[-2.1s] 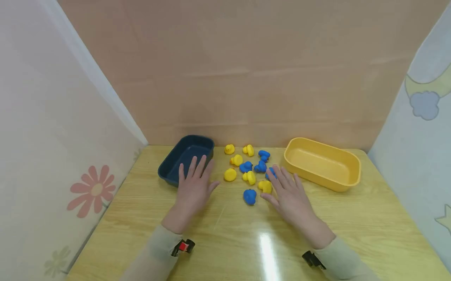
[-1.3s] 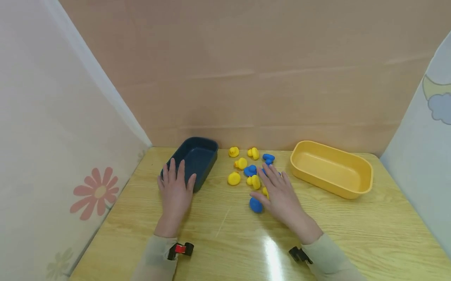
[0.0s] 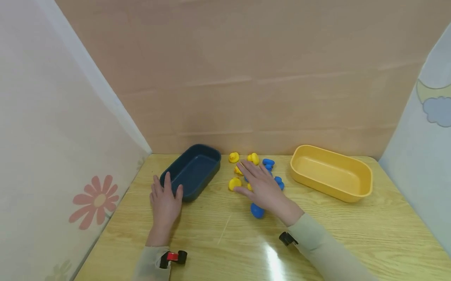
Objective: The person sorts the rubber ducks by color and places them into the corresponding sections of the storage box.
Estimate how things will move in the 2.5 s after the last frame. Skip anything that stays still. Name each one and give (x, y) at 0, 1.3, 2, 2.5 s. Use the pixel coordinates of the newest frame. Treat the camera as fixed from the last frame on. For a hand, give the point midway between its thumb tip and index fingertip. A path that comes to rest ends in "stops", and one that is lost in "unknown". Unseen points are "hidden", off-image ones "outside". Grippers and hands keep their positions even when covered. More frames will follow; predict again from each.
left hand: (175, 181) (160, 176) (164, 167) (163, 167)
right hand: (239, 178) (238, 165) (247, 164) (246, 163)

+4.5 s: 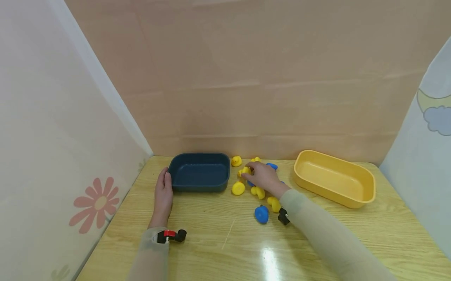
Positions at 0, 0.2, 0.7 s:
yellow rubber duck: (244, 172) (244, 168) (239, 159)
right hand: (247, 173) (247, 169) (243, 160)

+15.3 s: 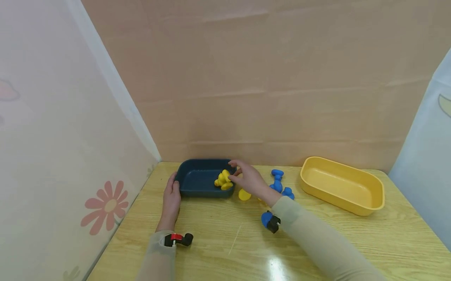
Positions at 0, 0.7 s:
right hand: (231, 172) (240, 169)

